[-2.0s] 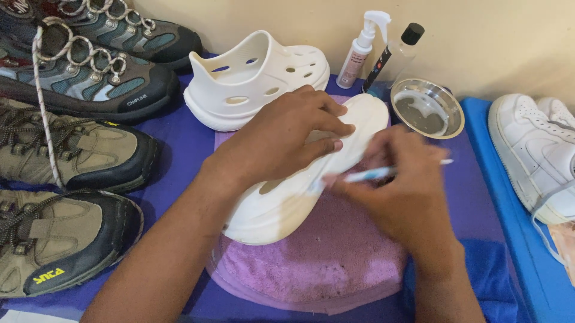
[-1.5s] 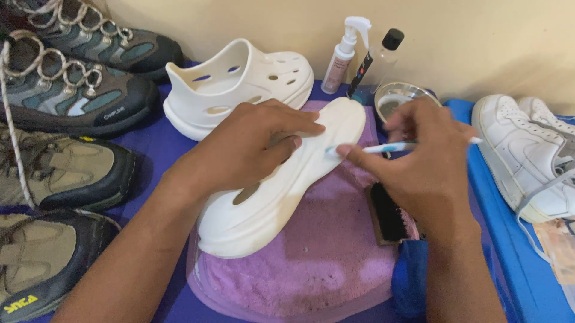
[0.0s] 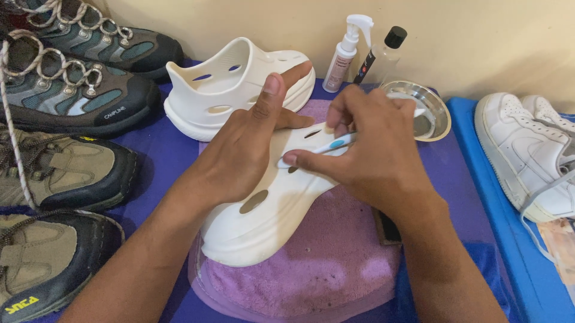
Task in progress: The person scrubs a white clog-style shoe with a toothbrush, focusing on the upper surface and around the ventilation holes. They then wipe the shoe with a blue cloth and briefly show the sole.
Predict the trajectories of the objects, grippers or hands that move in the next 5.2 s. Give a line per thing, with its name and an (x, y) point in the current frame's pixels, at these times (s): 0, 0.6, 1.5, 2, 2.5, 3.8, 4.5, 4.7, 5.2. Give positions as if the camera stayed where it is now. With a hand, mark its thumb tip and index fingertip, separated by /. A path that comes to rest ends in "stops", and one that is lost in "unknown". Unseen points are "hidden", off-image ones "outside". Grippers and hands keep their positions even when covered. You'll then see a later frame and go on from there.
white clog shoe: (284, 184) (284, 181) (289, 181) (291, 181) (285, 182) (288, 151) stops
white and blue toothbrush: (350, 141) (358, 128) (341, 213) (316, 230) (327, 220) (351, 206) (356, 179) (348, 184) (343, 172)
left hand: (272, 76)/(314, 64) (253, 73)/(280, 38) (299, 154)/(315, 104) (303, 154)/(315, 122) (292, 179)/(308, 135) (291, 173)/(299, 139) (283, 169)/(294, 136) (286, 169)/(297, 137) (284, 163)/(300, 138)
right hand: (286, 163)/(336, 130) (296, 142)/(343, 118) (281, 241)/(321, 218) (250, 268)/(302, 237) (285, 243)/(318, 221) (309, 211)/(343, 208) (315, 176)/(341, 182) (310, 179)/(335, 185) (300, 180)/(324, 177)

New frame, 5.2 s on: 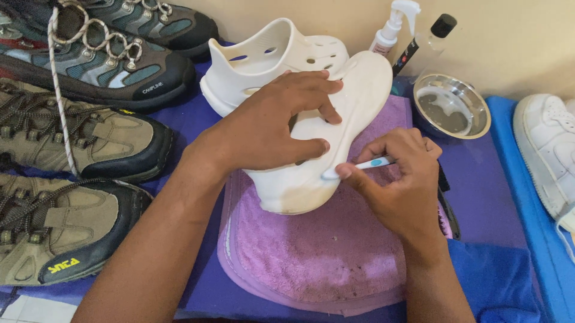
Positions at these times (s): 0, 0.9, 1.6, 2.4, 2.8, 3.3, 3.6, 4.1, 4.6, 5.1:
white and blue toothbrush: (382, 161) (372, 208) (363, 226) (395, 191) (369, 197) (350, 200) (377, 183) (393, 188) (366, 207) (376, 215)
left hand: (321, 149)/(339, 124) (333, 160)/(340, 125) (336, 160)/(343, 125) (338, 162)/(345, 127) (335, 160)/(343, 127) (335, 161)/(345, 127) (330, 146)/(342, 126) stops
right hand: (336, 167)/(360, 166) (305, 215)/(353, 208) (295, 220)/(356, 231) (339, 184)/(385, 188) (299, 207)/(353, 197) (277, 213)/(339, 191) (334, 174)/(376, 169) (345, 185)/(394, 182) (296, 223)/(367, 212) (307, 217)/(374, 218)

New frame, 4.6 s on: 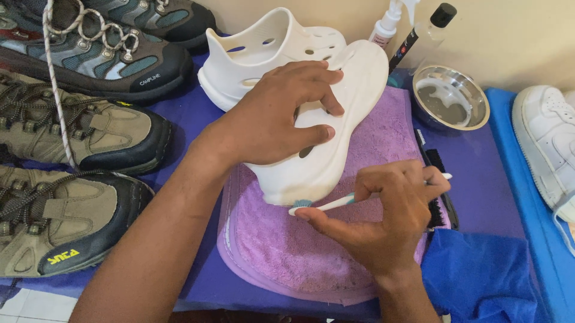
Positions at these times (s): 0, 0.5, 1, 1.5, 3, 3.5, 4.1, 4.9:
white clog shoe: (322, 123) (323, 122) (323, 122) (328, 129) (324, 127) (323, 126) (312, 149) (304, 156)
white and blue toothbrush: (364, 196) (374, 204) (392, 201) (368, 183) (395, 142) (421, 134) (454, 134) (417, 140)
left hand: (329, 134)/(340, 115) (328, 134)/(340, 114) (330, 134)/(342, 114) (339, 119)/(356, 114) (329, 72)/(354, 77) (330, 126)/(330, 64) (309, 153)/(337, 92) (298, 155)/(320, 89)
right hand: (294, 212)/(364, 201) (305, 207)/(371, 206) (324, 197)/(395, 206) (290, 191)/(356, 180) (348, 131)/(386, 137) (436, 128)/(417, 133) (493, 126)/(429, 125) (369, 135)/(402, 138)

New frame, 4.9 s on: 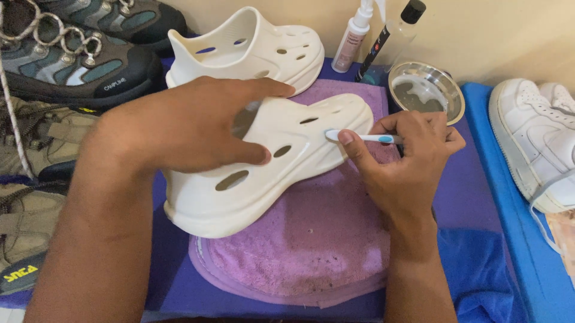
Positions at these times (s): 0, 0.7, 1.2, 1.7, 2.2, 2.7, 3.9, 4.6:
white clog shoe: (274, 160) (279, 158) (279, 165) (277, 162) (275, 167) (281, 168) (272, 169) (269, 170)
white and blue toothbrush: (388, 139) (391, 142) (377, 155) (389, 153) (383, 155) (394, 169) (331, 133) (314, 140)
left hand: (267, 159)/(289, 90) (284, 140)/(313, 110) (285, 153)/(327, 115) (303, 142)/(322, 120) (300, 148)/(319, 122) (305, 151)/(322, 128) (292, 111)/(317, 122) (279, 120)/(310, 124)
right hand: (341, 136)/(374, 137) (341, 141)/(377, 143) (319, 166)/(367, 155) (331, 162)/(376, 151) (327, 166)/(368, 155) (336, 183)/(378, 169) (266, 153)/(311, 132) (248, 167)/(295, 143)

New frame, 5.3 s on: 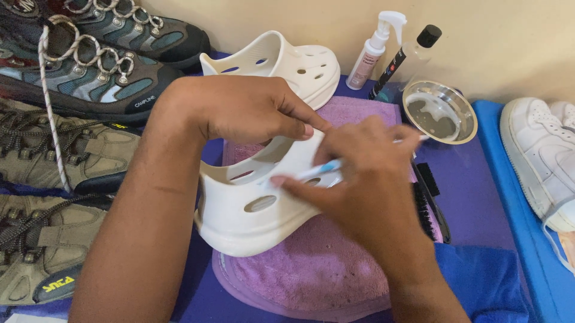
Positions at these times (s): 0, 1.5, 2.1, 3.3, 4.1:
white and blue toothbrush: (337, 165) (396, 153) (425, 158) (408, 160) (426, 164)
left hand: (308, 136)/(333, 141) (311, 132)/(331, 145) (304, 123)/(324, 141) (311, 125)/(327, 147) (307, 122)/(327, 147)
right hand: (274, 184)/(316, 167) (346, 145)/(379, 152) (375, 155)/(404, 161) (352, 169)/(389, 166) (380, 158)/(406, 166)

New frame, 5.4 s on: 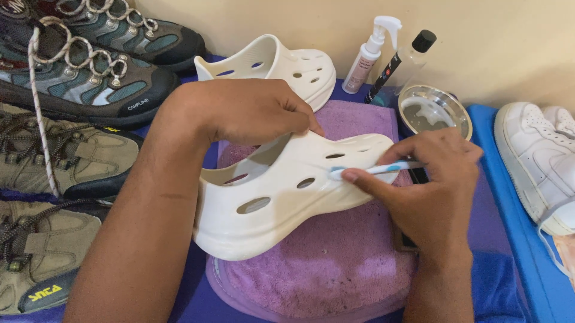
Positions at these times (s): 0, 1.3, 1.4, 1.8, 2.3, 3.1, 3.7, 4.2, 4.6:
white clog shoe: (292, 188) (294, 181) (294, 179) (293, 179) (290, 171) (292, 174) (293, 176) (292, 178) (296, 183)
white and blue toothbrush: (397, 167) (411, 179) (433, 173) (424, 174) (394, 177) (395, 176) (441, 165) (418, 172) (417, 166)
left hand: (308, 127)/(320, 156) (301, 124)/(332, 147) (300, 122)/(332, 148) (313, 160)/(324, 140) (313, 150)/(320, 134) (314, 153)/(323, 136) (314, 153)/(323, 140) (315, 155)/(325, 141) (319, 162)/(329, 142)
right hand: (344, 173)/(385, 166) (365, 184)/(394, 182) (391, 164)/(419, 175) (373, 174)/(407, 177) (339, 189)/(376, 181) (341, 188)/(378, 177) (405, 140)/(427, 161) (376, 167)/(403, 173) (378, 153)/(404, 160)

